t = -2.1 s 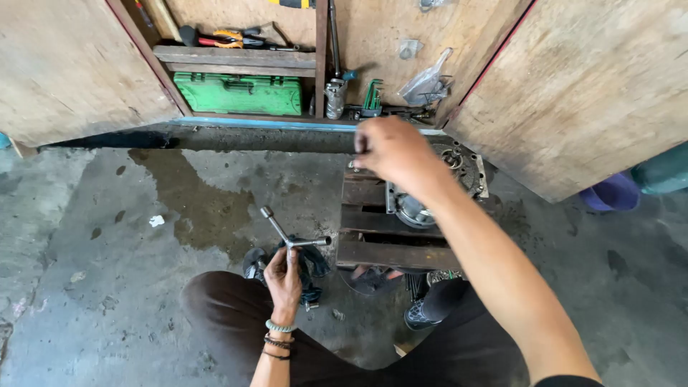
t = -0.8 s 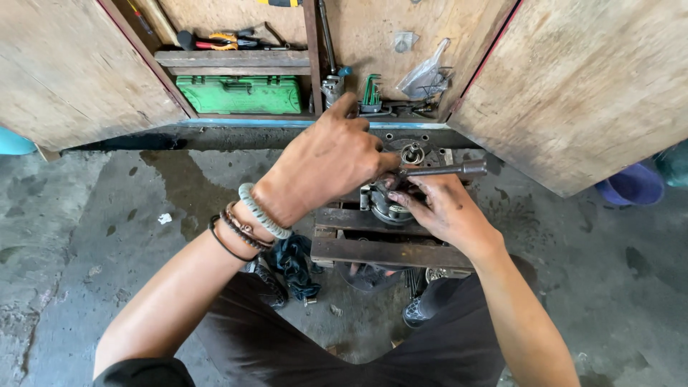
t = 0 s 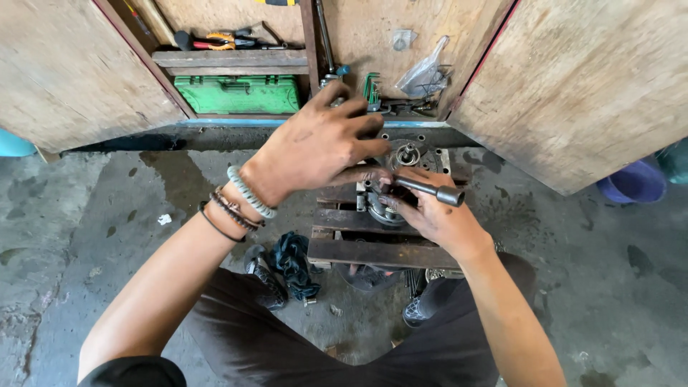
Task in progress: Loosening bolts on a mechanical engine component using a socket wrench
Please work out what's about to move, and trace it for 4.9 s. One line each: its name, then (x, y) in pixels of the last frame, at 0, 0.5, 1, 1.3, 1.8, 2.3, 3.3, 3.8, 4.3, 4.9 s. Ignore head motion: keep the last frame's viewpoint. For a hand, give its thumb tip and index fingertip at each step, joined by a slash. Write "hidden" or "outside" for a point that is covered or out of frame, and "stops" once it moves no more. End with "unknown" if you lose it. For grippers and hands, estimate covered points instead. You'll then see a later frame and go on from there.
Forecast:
Y-shaped metal socket wrench: (389, 180) (387, 174) (403, 164) (400, 167) (402, 143) (389, 182) (378, 179) (390, 169) (380, 143) (394, 178)
left hand: (382, 174)/(376, 148) (376, 162)/(342, 139) (394, 203)/(387, 159) (371, 229)/(404, 197) (411, 241)/(405, 216) (474, 162)/(465, 135) (386, 97)/(367, 106) (347, 172)/(327, 176) (454, 195)/(444, 195) (420, 95)/(398, 96)
right hand: (388, 200)/(385, 184) (386, 200)/(383, 186) (400, 206)/(395, 193) (399, 205)/(382, 181) (388, 232)/(398, 209) (381, 198)/(381, 199) (382, 194)/(379, 188) (379, 200)/(376, 187) (385, 202)/(384, 197) (388, 209)/(378, 197)

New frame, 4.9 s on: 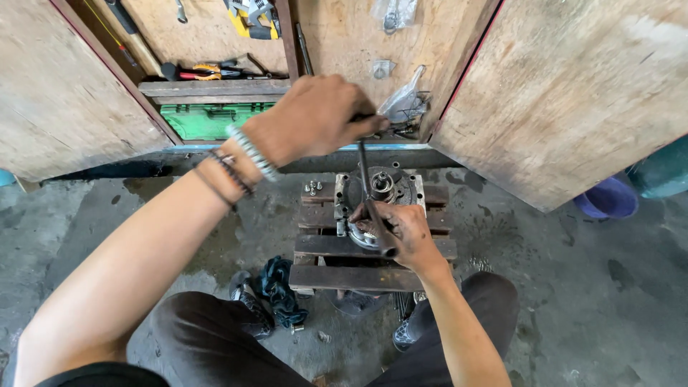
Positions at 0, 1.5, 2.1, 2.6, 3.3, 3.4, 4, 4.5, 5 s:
Y-shaped metal socket wrench: (368, 200) (359, 203) (363, 202) (359, 196) (364, 136) (351, 149) (360, 194) (358, 196) (359, 199)
left hand: (387, 124)/(368, 124) (440, 166)/(428, 149) (380, 132)/(362, 125) (311, 152)/(290, 159) (400, 200)/(377, 194) (417, 191)/(399, 193) (428, 156)/(407, 139) (381, 126)/(363, 126) (319, 157)/(285, 168)
right hand: (365, 230)/(354, 218) (345, 220)/(351, 223) (360, 232)/(353, 216) (359, 222)/(353, 215) (361, 221)/(371, 219) (363, 221)/(370, 213) (358, 225)/(360, 215) (366, 224)/(361, 209) (358, 218)/(350, 209)

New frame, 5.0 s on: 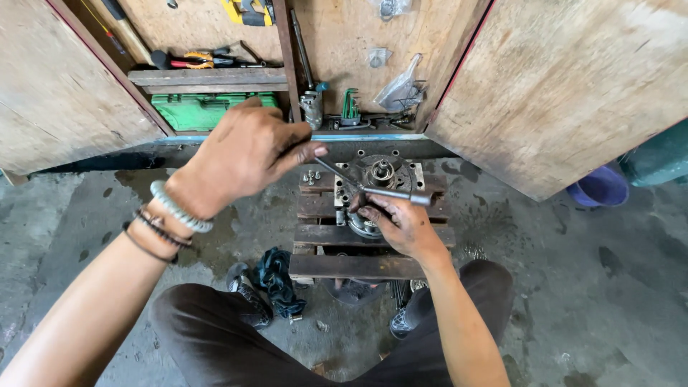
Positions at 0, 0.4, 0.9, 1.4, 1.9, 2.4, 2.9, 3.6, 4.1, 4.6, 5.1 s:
Y-shaped metal socket wrench: (361, 189) (361, 186) (356, 113) (362, 186) (365, 183) (363, 186) (360, 186) (376, 167) (359, 199) (363, 184) (361, 183)
left hand: (322, 146)/(286, 158) (344, 214)/(303, 218) (401, 183)/(396, 175) (443, 160)/(432, 147) (432, 150)/(418, 135) (368, 106)/(357, 101) (322, 153)/(294, 134) (396, 204)/(366, 212) (438, 161)/(424, 165) (408, 114)/(396, 123) (317, 136)/(304, 142)
right hand: (360, 208)/(351, 199) (363, 209)/(355, 199) (374, 221)/(380, 208) (356, 202)/(355, 207) (353, 213)/(362, 216) (370, 222)/(354, 199) (360, 214)/(355, 203) (370, 222)/(364, 192) (353, 212)/(360, 207) (356, 214)/(357, 208) (356, 210)/(353, 198)

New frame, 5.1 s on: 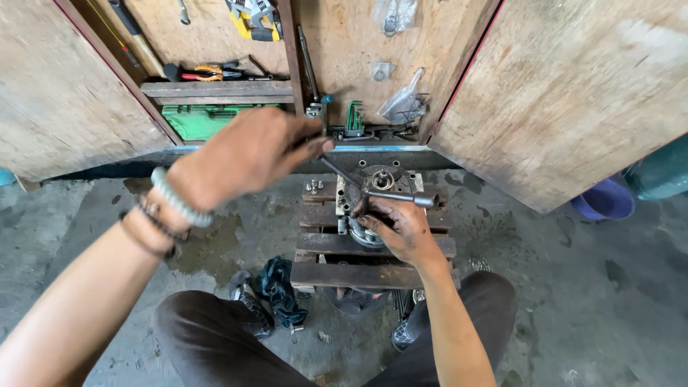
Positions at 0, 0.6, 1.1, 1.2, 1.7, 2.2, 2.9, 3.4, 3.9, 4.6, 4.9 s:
Y-shaped metal socket wrench: (363, 193) (377, 147) (360, 188) (362, 188) (364, 192) (362, 191) (359, 213) (348, 190) (357, 200) (377, 174) (331, 133)
left hand: (321, 148)/(308, 154) (385, 211)/(384, 202) (432, 145)/(410, 134) (418, 133)/(401, 129) (337, 127)/(323, 144) (320, 211)/(289, 215) (450, 185)/(401, 160) (381, 121)/(370, 120) (324, 154)/(295, 174) (389, 227)/(347, 220) (427, 210)/(422, 166)
right hand: (358, 220)/(355, 208) (372, 227)/(376, 203) (352, 221)/(354, 216) (354, 219)/(355, 218) (354, 214)/(352, 212) (358, 220)/(353, 209) (359, 221)/(358, 205) (357, 218)/(356, 217) (356, 219)/(351, 215) (381, 233)/(387, 200) (370, 224)/(372, 197)

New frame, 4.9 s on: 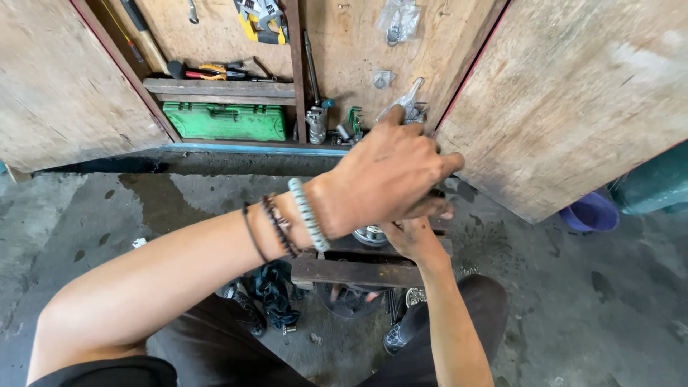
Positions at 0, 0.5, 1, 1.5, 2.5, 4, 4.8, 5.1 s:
Y-shaped metal socket wrench: (345, 133) (373, 191) (370, 200) (374, 197) (370, 196) (333, 143) (368, 198) (370, 198)
left hand: (438, 210)/(435, 167) (420, 134)/(407, 125) (343, 141)/(327, 148) (329, 208)/(300, 206) (417, 131)/(400, 130) (457, 202)/(413, 170) (348, 143)/(320, 153) (324, 192)/(292, 204)
right hand: (377, 224)/(379, 197) (362, 215)/(361, 216) (373, 218)/(361, 214) (369, 221)/(363, 212) (368, 218)/(369, 224) (368, 216)/(373, 204) (378, 225)/(361, 214) (366, 222)/(362, 215)

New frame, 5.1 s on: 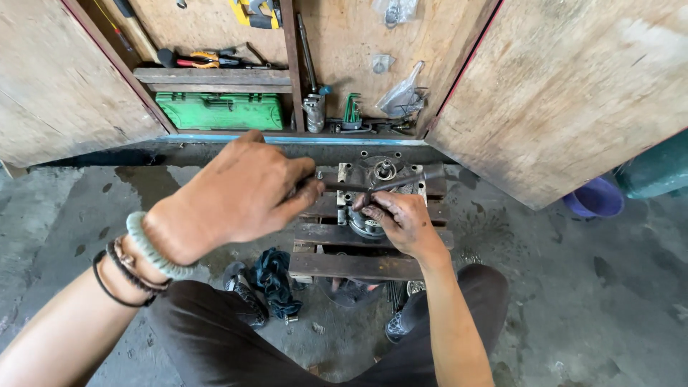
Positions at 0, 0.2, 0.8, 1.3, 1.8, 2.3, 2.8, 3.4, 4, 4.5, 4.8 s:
Y-shaped metal socket wrench: (369, 189) (372, 187) (369, 183) (366, 180) (370, 186) (368, 189) (367, 191) (369, 190) (380, 183) (337, 141) (369, 188)
left hand: (320, 184)/(287, 198) (361, 217)/(310, 220) (457, 141)/(439, 142) (388, 106)/(367, 113) (314, 166)/(291, 165) (396, 194)/(374, 196) (457, 154)/(417, 133) (350, 134)/(327, 133) (383, 226)/(344, 220) (458, 192)/(447, 145) (432, 132)/(408, 116)
right hand: (366, 213)/(361, 206) (375, 212)/(371, 197) (361, 206)/(378, 223) (366, 208)/(368, 210) (364, 204)/(360, 205) (382, 226)/(381, 190) (366, 214)/(361, 207) (367, 213)/(359, 204) (376, 219)/(373, 194) (370, 210)/(373, 200) (363, 216)/(360, 213)

